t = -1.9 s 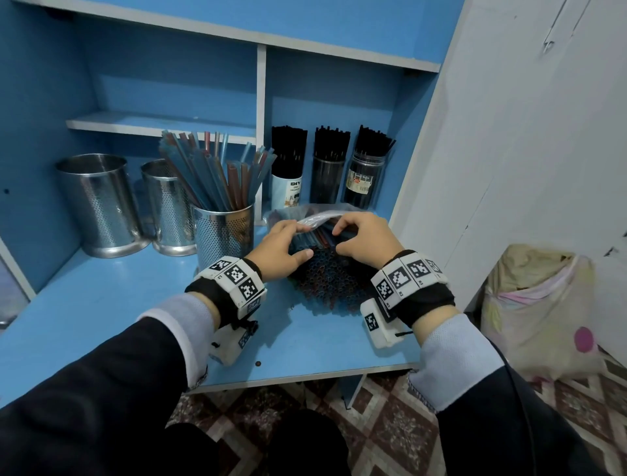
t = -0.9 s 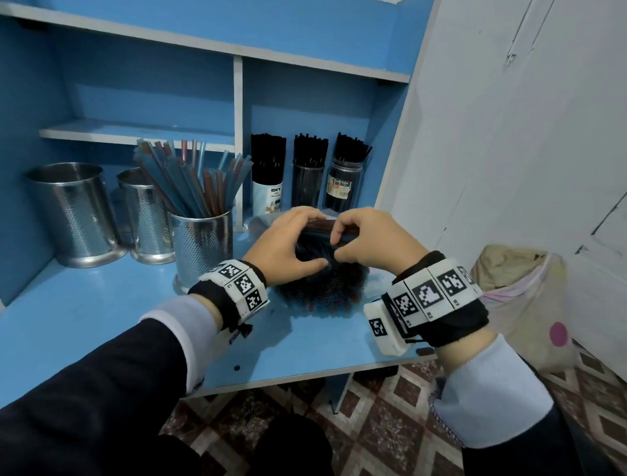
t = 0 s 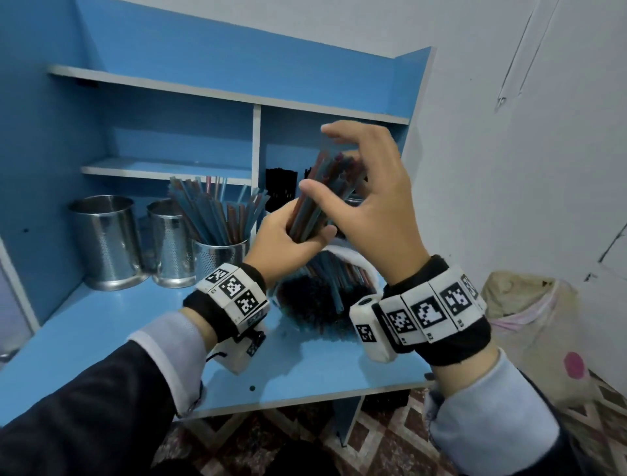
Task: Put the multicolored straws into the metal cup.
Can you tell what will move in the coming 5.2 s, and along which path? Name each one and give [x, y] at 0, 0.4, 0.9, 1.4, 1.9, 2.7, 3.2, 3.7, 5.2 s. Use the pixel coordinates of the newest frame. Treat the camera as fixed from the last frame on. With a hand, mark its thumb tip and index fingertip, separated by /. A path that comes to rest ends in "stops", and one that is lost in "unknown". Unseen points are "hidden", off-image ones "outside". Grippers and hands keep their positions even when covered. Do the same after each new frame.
perforated metal cup: [218, 260] [218, 260] [218, 260] [221, 284] [218, 282] [223, 282] [221, 268] stops
clear plastic bag of straws: [321, 292] [321, 292] [321, 292] [321, 292] [321, 292] [321, 292] [316, 290] [313, 291] [337, 304]
bundle of multicolored straws: [315, 206] [251, 281] [256, 231] [243, 169] [218, 207] hidden hidden hidden hidden
left hand: [332, 229]/[328, 220] [280, 290]/[273, 282] [262, 267]/[248, 232] [242, 252]/[196, 209] [241, 252]/[215, 214] [239, 254]/[188, 225] [293, 272]/[287, 258] [300, 276]/[298, 258] [369, 284]/[380, 269]
right hand: [311, 179]/[325, 135] [239, 232]/[242, 210] [231, 234]/[235, 226] [228, 144]/[238, 146] [194, 193]/[228, 183] [257, 197]/[254, 189] [319, 267]/[333, 273] [316, 282]/[310, 269] [343, 283]/[339, 275]

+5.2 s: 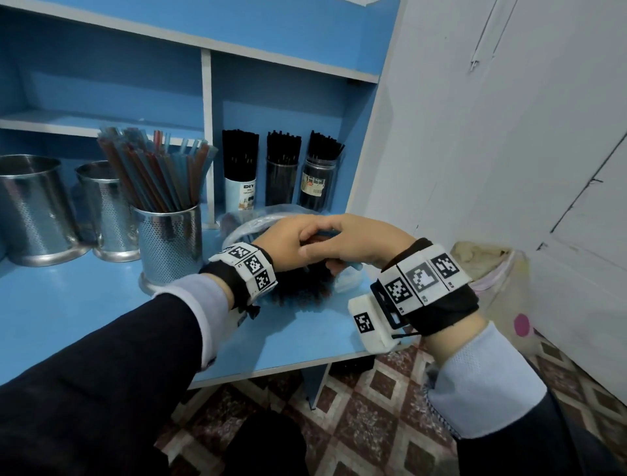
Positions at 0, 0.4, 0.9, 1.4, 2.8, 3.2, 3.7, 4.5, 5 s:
perforated metal cup: [170, 247] [170, 247] [170, 247] [170, 247] [165, 249] [160, 248] [154, 245] [155, 245] [152, 229]
clear plastic bag of straws: [299, 275] [264, 273] [264, 273] [264, 273] [264, 273] [264, 273] [264, 273] [264, 273] [267, 258]
bundle of multicolored straws: [318, 238] [335, 218] [255, 165] [205, 251] [192, 118] [172, 148] [142, 155] [142, 170] hidden
left hand: [330, 253]/[342, 237] [341, 232]/[354, 216] [271, 185]/[271, 189] [234, 251]/[233, 239] [194, 215]/[152, 177] [194, 214]/[151, 173] [195, 215]/[160, 174] [195, 215]/[149, 187] [193, 220]/[173, 208]
right hand: [300, 251]/[296, 243] [343, 158]/[330, 171] [234, 146]/[246, 78] [185, 191]/[176, 176] [175, 78]/[182, 89] [142, 118]/[166, 117] [104, 123]/[113, 55] [124, 150]/[121, 108] [267, 230]/[290, 237]

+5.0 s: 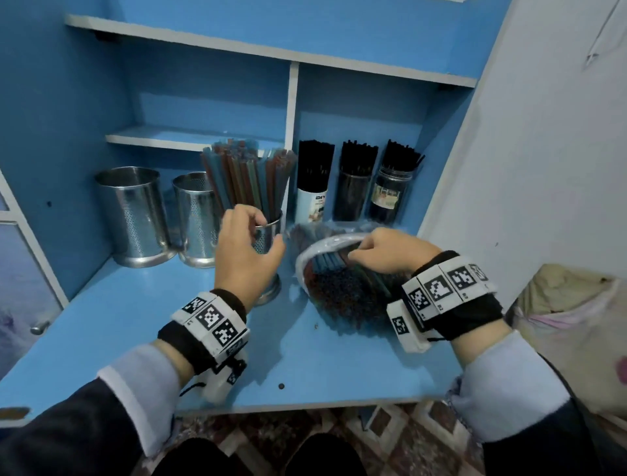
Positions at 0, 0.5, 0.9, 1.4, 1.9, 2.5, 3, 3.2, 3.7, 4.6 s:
perforated metal cup: [267, 247] [267, 247] [267, 247] [267, 247] [267, 247] [267, 247] [267, 247] [267, 247] [267, 247] [243, 262]
clear plastic bag of straws: [348, 280] [346, 285] [347, 282] [350, 283] [369, 296] [334, 287] stops
bundle of multicolored straws: hidden hidden hidden [357, 260] [376, 258] [411, 223] [391, 167] [334, 172] [281, 262] [319, 129]
left hand: [278, 236]/[262, 224] [334, 263]/[333, 251] [333, 264]/[330, 248] [334, 264]/[331, 248] [378, 281]/[379, 233] [413, 244]/[420, 221] [393, 197]/[382, 202] [351, 207]/[340, 204] [305, 278]/[298, 268] [277, 228]/[222, 175]
right hand: [349, 249]/[376, 260] [340, 262]/[334, 250] [352, 273]/[343, 260] [363, 270]/[352, 259] [393, 280]/[381, 267] [402, 224]/[406, 197] [389, 143]/[401, 107] [334, 155]/[352, 91] [259, 230]/[287, 163] [286, 104]/[292, 104]

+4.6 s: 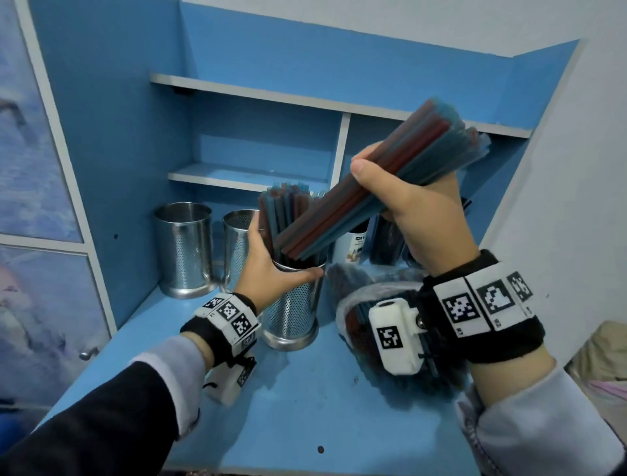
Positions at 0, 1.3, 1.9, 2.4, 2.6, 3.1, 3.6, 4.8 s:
perforated metal cup: [292, 308] [291, 308] [291, 308] [291, 309] [291, 308] [291, 308] [291, 308] [302, 273]
perforated metal cup: [238, 247] [238, 247] [238, 247] [238, 247] [238, 247] [238, 247] [238, 247] [251, 257]
bundle of multicolored straws: [377, 182] [300, 201] [295, 218] [297, 219] [293, 219] [292, 220] [290, 230] hidden
left hand: [325, 273]/[272, 216] [319, 274]/[288, 237] [319, 274]/[288, 237] [319, 275]/[289, 237] [319, 274]/[290, 237] [320, 274]/[290, 237] [321, 273]/[287, 234] [269, 232]/[222, 207]
right hand: [354, 163]/[359, 163] [273, 181]/[307, 159] [293, 193]/[288, 170] [299, 157]/[298, 120] [296, 181]/[292, 202] [271, 161]/[261, 128] [277, 210]/[280, 175] [295, 245]/[328, 230]

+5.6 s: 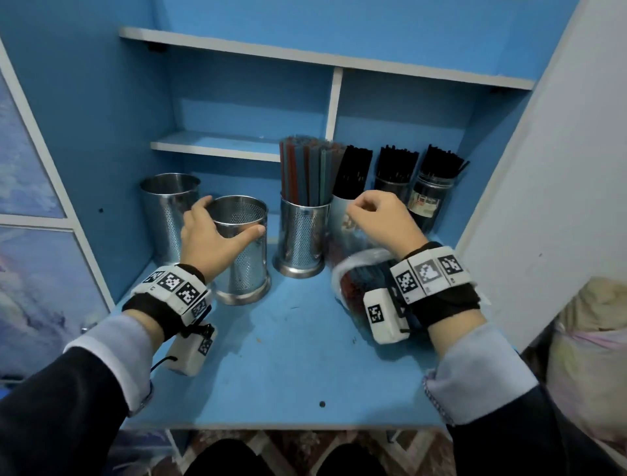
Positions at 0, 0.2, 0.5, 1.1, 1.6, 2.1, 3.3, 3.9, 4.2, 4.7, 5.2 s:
perforated metal cup: [239, 251] [255, 272] [283, 290] [311, 288] stops
clear plastic bag of straws: [367, 280] [402, 315] [401, 324] [409, 311] [423, 310] [442, 319] [408, 334] stops
bundle of mostly blue straws: hidden hidden hidden hidden hidden [424, 277] [491, 271] [448, 219] [373, 227] [311, 184] [326, 288]
left hand: [260, 227]/[209, 197] [275, 244]/[223, 210] [303, 258]/[252, 219] [342, 242]/[333, 205] [376, 277]/[380, 266] [379, 276]/[377, 260] [455, 274]/[466, 253] [447, 222]/[453, 215] [398, 223]/[403, 193] [346, 154]/[357, 123] [353, 276]/[347, 245]
right hand: [353, 210]/[352, 219] [390, 245]/[408, 261] [383, 269]/[396, 284] [397, 295]/[388, 275] [407, 294]/[394, 280] [425, 296]/[422, 285] [467, 261]/[466, 244] [448, 194]/[451, 138] [373, 187]/[361, 139] [295, 103]/[288, 24] [308, 234]/[306, 209]

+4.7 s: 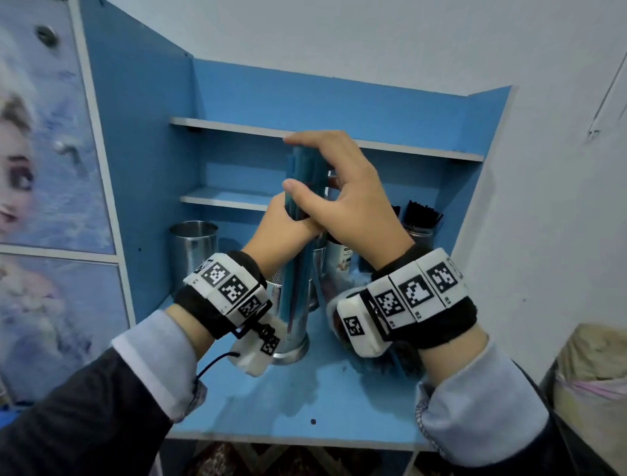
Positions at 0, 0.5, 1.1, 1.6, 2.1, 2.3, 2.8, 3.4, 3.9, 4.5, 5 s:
perforated metal cup: [288, 322] [288, 322] [288, 322] [283, 309] [298, 305] stops
clear plastic bag of straws: [362, 329] [362, 329] [362, 329] [362, 329] [362, 329] [360, 321] [385, 328] [387, 325] [382, 325] [392, 329] [413, 343]
bundle of mostly blue straws: [302, 231] [315, 310] [334, 304] [351, 207] [297, 262] stops
bundle of multicolored straws: hidden hidden hidden hidden hidden hidden hidden hidden hidden [399, 304] [427, 271]
left hand: [328, 211]/[335, 191] [339, 304]/[335, 279] [349, 333]/[352, 328] [301, 292]/[261, 256] [302, 292]/[263, 269] [299, 295]/[277, 287] [359, 306]/[368, 299] [345, 301]/[359, 293] [347, 300]/[356, 294] [374, 311]/[379, 280] [433, 292]/[428, 289]
right hand: [293, 183]/[290, 142] [303, 267]/[301, 249] [319, 300]/[318, 278] [334, 194]/[337, 193] [284, 273]/[303, 252] [335, 280]/[343, 275] [385, 352]/[380, 325] [365, 321]/[355, 298] [366, 319]/[364, 320] [413, 329]/[401, 318] [411, 255]/[403, 225]

